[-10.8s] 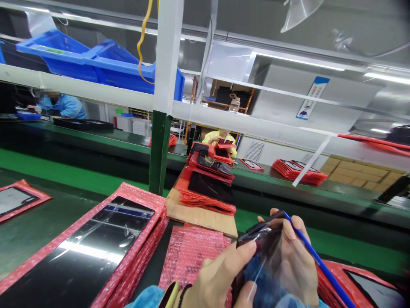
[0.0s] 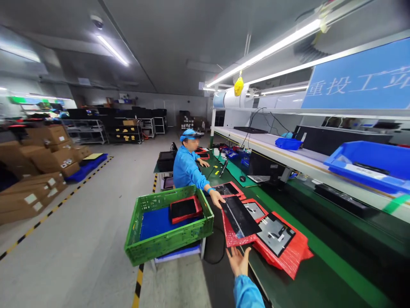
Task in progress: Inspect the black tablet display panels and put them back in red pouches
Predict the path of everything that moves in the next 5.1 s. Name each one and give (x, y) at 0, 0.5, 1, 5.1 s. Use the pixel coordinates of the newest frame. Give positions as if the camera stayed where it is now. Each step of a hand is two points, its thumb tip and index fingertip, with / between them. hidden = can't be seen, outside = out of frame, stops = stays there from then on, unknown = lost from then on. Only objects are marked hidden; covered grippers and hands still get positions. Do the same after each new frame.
black tablet display panel with clear film: (240, 216) (241, 216) (246, 288) hidden
red bubble-wrap pouch: (236, 228) (240, 224) (237, 302) hidden
right hand: (241, 242)/(237, 240) (247, 222)/(245, 220) outside unknown

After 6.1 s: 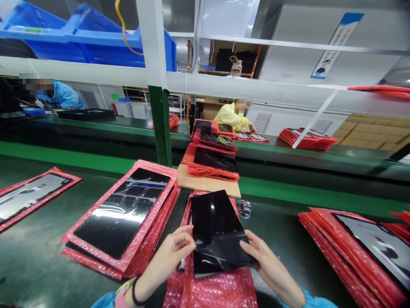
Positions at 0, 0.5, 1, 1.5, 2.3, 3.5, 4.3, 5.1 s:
black tablet display panel with clear film: (218, 233) (231, 190) (233, 177) (201, 173) (211, 174) (213, 176) (209, 179) (209, 182)
left hand: (198, 243)/(194, 253) (205, 193)/(206, 196) (205, 159)/(207, 162) (183, 182)/(188, 184) (182, 172)/(186, 169) (180, 167)/(185, 166) (179, 165)/(179, 165) (180, 165)/(177, 169)
right hand: (241, 240)/(236, 235) (262, 198)/(258, 191) (287, 184)/(272, 168) (215, 208)/(241, 174) (232, 212)/(240, 181) (220, 226)/(217, 196) (234, 213)/(231, 223) unknown

